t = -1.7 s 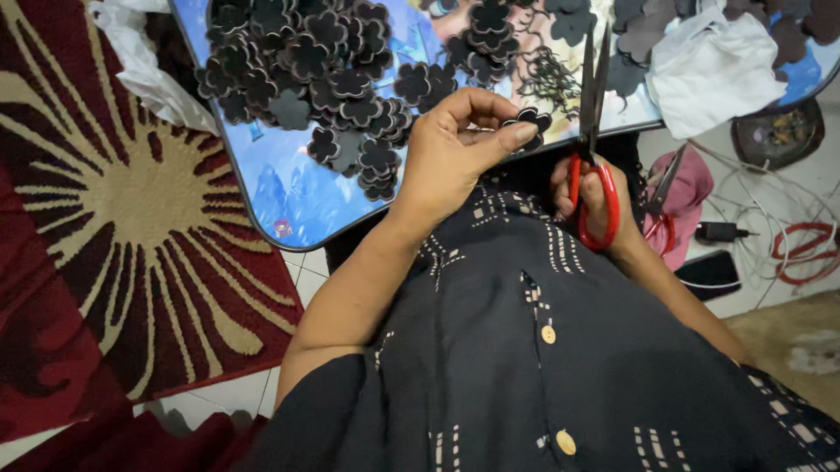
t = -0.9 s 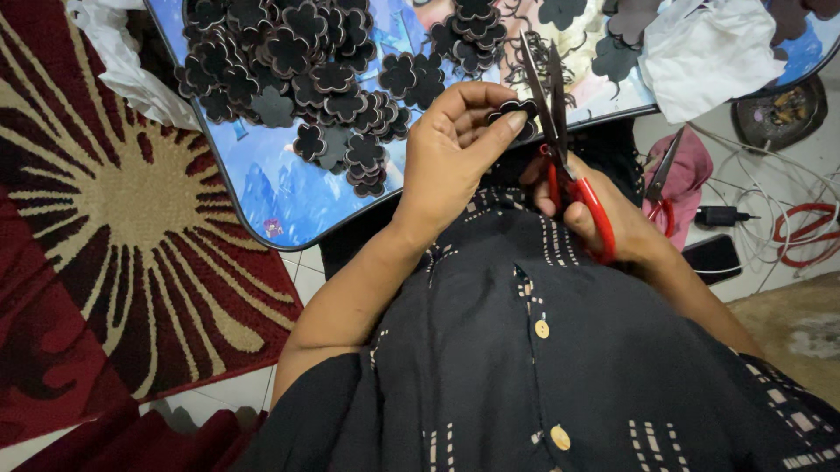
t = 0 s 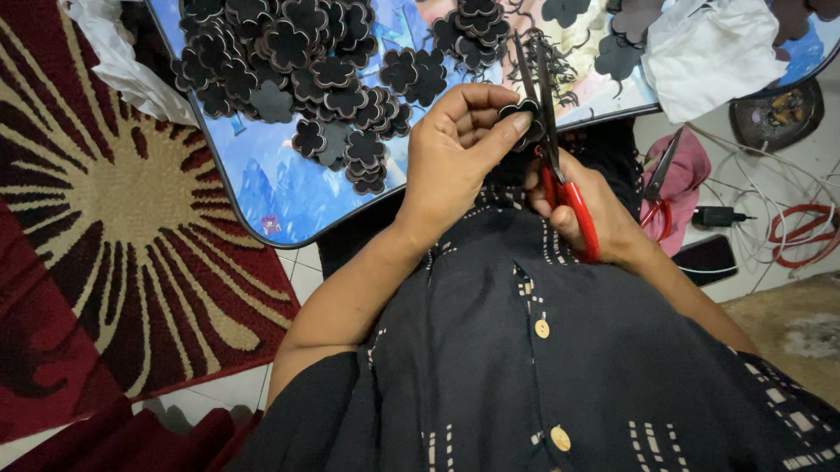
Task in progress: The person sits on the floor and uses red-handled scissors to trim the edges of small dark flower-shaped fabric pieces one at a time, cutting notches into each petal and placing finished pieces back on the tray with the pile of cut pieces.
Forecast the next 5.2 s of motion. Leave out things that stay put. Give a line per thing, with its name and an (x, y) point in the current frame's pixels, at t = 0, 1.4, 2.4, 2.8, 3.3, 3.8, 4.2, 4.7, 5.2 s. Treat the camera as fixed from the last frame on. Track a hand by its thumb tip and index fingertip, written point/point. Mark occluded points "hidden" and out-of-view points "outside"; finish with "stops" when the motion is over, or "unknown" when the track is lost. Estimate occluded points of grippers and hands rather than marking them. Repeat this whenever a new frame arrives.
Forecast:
red-handled scissors: (553, 157) (552, 156) (553, 161) (563, 143) (548, 149) stops
dark flower-shaped fabric piece: (522, 122) (513, 123) (501, 124) (492, 101) (502, 100) (497, 97) (510, 106) stops
left hand: (521, 123)/(513, 100) (514, 123)/(507, 95) (508, 125)/(504, 97) (496, 104)/(478, 62) (500, 101)/(483, 85) (498, 99)/(481, 68) (506, 107)/(487, 93) (510, 112)/(494, 97) (509, 116)/(493, 97)
right hand: (560, 217)/(533, 183) (560, 215)/(549, 195) (559, 215)/(559, 202) (573, 198)/(551, 186) (556, 209)/(531, 179) (557, 206)/(530, 178) (548, 204)/(530, 173) (556, 205)/(534, 174) (555, 205)/(538, 183)

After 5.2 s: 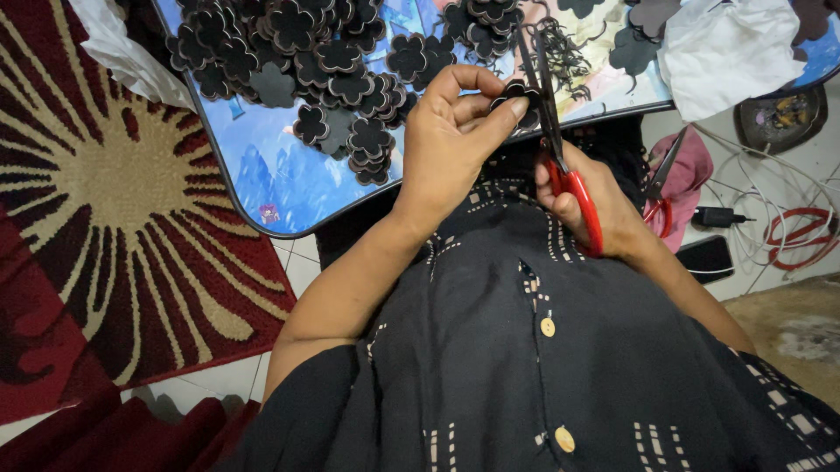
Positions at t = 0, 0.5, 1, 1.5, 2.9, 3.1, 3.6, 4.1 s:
dark flower-shaped fabric piece: (517, 102) (511, 102) (505, 100) (500, 98) (511, 104) (508, 103) (505, 103) (515, 104)
left hand: (517, 108)/(500, 89) (515, 107)/(501, 79) (508, 104)/(495, 77) (504, 100)/(488, 67) (515, 111)/(495, 65) (513, 109)/(492, 61) (509, 107)/(485, 58) (514, 109)/(490, 71)
right hand: (561, 201)/(542, 178) (563, 204)/(551, 188) (565, 206)/(554, 194) (566, 209)/(559, 199) (566, 209)/(550, 187) (565, 210)/(552, 190) (564, 209)/(557, 195) (568, 207)/(535, 179)

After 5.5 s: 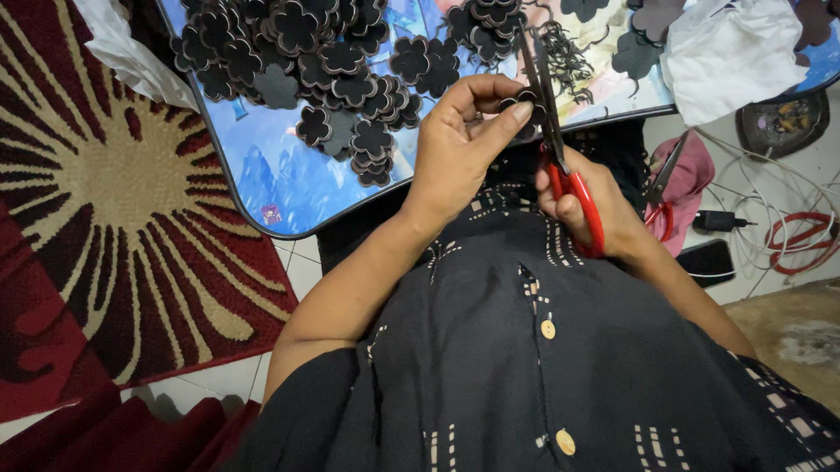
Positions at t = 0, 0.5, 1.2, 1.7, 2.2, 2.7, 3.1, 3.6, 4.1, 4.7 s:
dark flower-shaped fabric piece: (522, 114) (524, 121) (522, 122) (520, 120) (514, 115) (509, 104) (513, 107) (521, 113) (517, 107) (514, 102)
left hand: (522, 114)/(518, 90) (524, 120)/(519, 94) (523, 121)/(517, 93) (521, 120)/(514, 86) (517, 117)/(507, 82) (519, 114)/(503, 66) (524, 122)/(506, 73) (531, 127)/(515, 77) (525, 124)/(508, 72) (519, 118)/(503, 67)
right hand: (564, 201)/(542, 183) (561, 212)/(536, 170) (565, 208)/(544, 182) (566, 207)/(549, 190) (569, 210)/(557, 196) (569, 210)/(554, 198) (565, 210)/(537, 176) (567, 206)/(536, 171) (570, 208)/(549, 187) (569, 210)/(558, 194)

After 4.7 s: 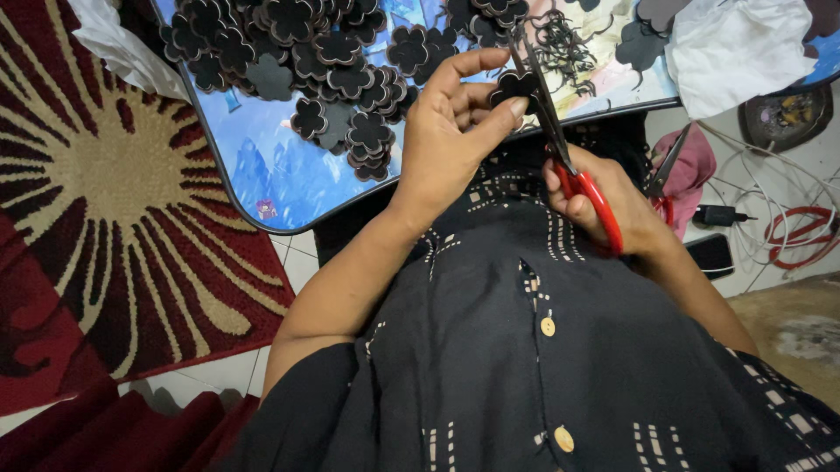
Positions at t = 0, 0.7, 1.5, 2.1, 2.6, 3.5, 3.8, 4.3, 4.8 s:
red-handled scissors: (556, 140) (556, 145) (560, 137) (560, 138) (574, 133) (562, 137) stops
dark flower-shaped fabric piece: (514, 94) (508, 93) (532, 106) (534, 110) (512, 94) (517, 90) (516, 88) (521, 88) (527, 101)
left hand: (519, 111)/(504, 58) (517, 99)/(497, 46) (533, 114)/(525, 84) (536, 116)/(528, 94) (516, 103)/(503, 61) (516, 95)/(507, 72) (513, 92)/(502, 73) (515, 98)/(498, 81) (522, 106)/(521, 76)
right hand: (569, 205)/(558, 189) (568, 205)/(565, 194) (577, 198)/(539, 172) (573, 200)/(537, 158) (584, 186)/(547, 168) (577, 202)/(539, 171) (577, 205)/(539, 169) (576, 199)/(539, 170) (574, 208)/(534, 168)

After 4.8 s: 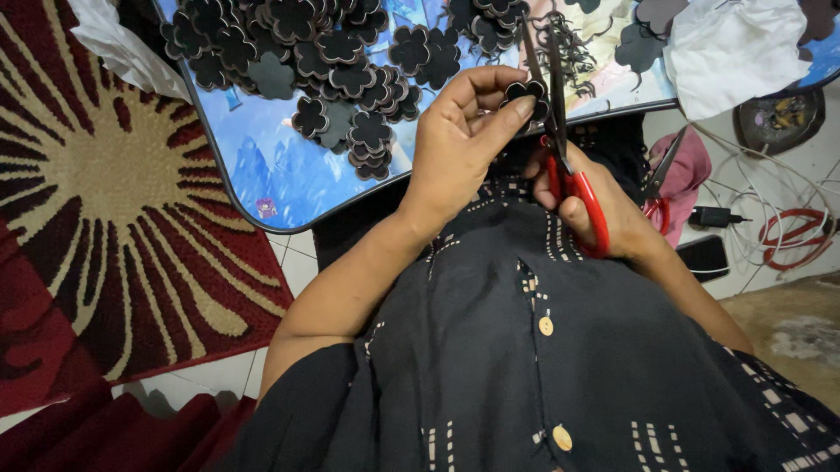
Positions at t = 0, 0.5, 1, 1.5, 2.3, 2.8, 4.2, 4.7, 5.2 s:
dark flower-shaped fabric piece: (526, 102) (525, 105) (537, 111) (538, 110) (532, 113) (523, 112) (514, 107) (505, 102) (504, 100)
left hand: (522, 107)/(520, 77) (522, 110)/(522, 81) (537, 118)/(533, 93) (540, 114)/(537, 90) (532, 121)/(529, 93) (526, 114)/(525, 87) (515, 110)/(520, 84) (508, 103)/(508, 80) (506, 101)/(504, 75)
right hand: (573, 208)/(533, 169) (568, 211)/(537, 167) (571, 202)/(537, 165) (565, 200)/(540, 170) (568, 204)/(548, 176) (570, 208)/(545, 179) (573, 207)/(559, 193) (574, 211)/(567, 199) (572, 210)/(565, 198)

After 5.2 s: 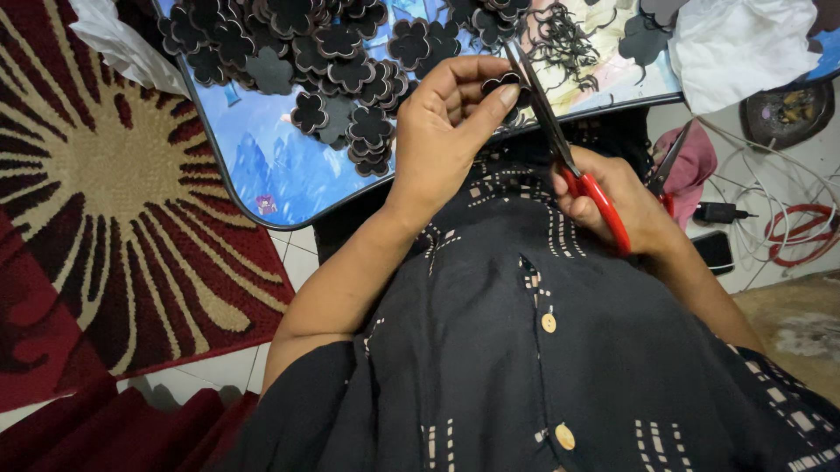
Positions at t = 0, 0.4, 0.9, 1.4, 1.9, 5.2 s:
red-handled scissors: (559, 144) (558, 141) (559, 140) (558, 143) (558, 146) (581, 136)
left hand: (508, 96)/(506, 69) (520, 104)/(507, 66) (524, 110)/(507, 66) (520, 108)/(503, 65) (514, 102)/(495, 59) outside
right hand: (575, 206)/(568, 194) (575, 211)/(549, 181) (573, 207)/(548, 177) (575, 207)/(556, 186) (574, 209)/(565, 193) (567, 188)/(555, 154)

